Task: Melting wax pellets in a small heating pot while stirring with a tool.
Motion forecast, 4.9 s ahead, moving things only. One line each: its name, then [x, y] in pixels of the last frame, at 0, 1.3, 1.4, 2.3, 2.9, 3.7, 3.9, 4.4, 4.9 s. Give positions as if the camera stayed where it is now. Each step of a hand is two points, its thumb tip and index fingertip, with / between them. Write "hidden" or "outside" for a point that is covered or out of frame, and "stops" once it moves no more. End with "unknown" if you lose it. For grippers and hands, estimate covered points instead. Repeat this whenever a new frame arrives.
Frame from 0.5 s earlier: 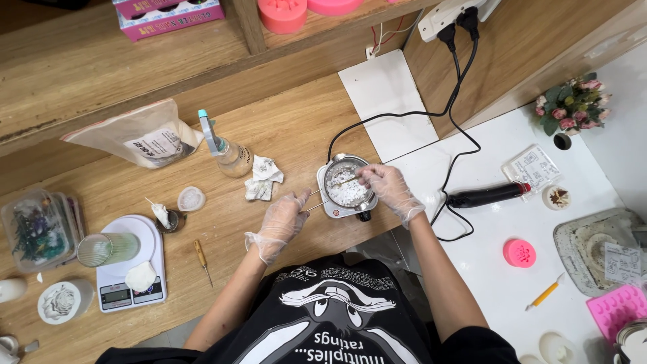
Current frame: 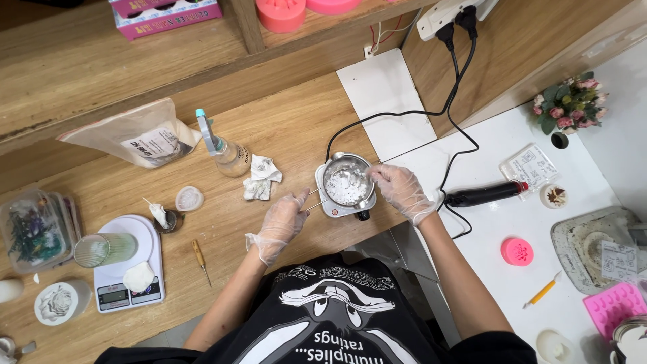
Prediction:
metal stirring spoon: [366, 175] [362, 168] [366, 170] [365, 188] [370, 185] [348, 186] [357, 177] [372, 176] [372, 162]
right hand: [372, 174]/[369, 175] [372, 169]/[368, 170] [375, 168]/[372, 171] [372, 177]/[366, 174] [380, 177]/[373, 180] [362, 195]/[356, 190] [371, 187]/[368, 186] [380, 174]/[378, 173] [380, 165]/[372, 162]

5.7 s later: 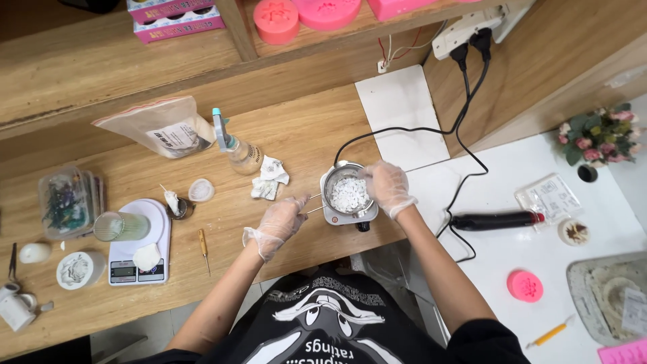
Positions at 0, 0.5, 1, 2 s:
metal stirring spoon: [362, 174] [335, 192] [337, 190] [356, 196]
right hand: [367, 180]/[358, 177] [352, 190]/[343, 190] [351, 195]/[342, 193] [364, 203]/[368, 208]

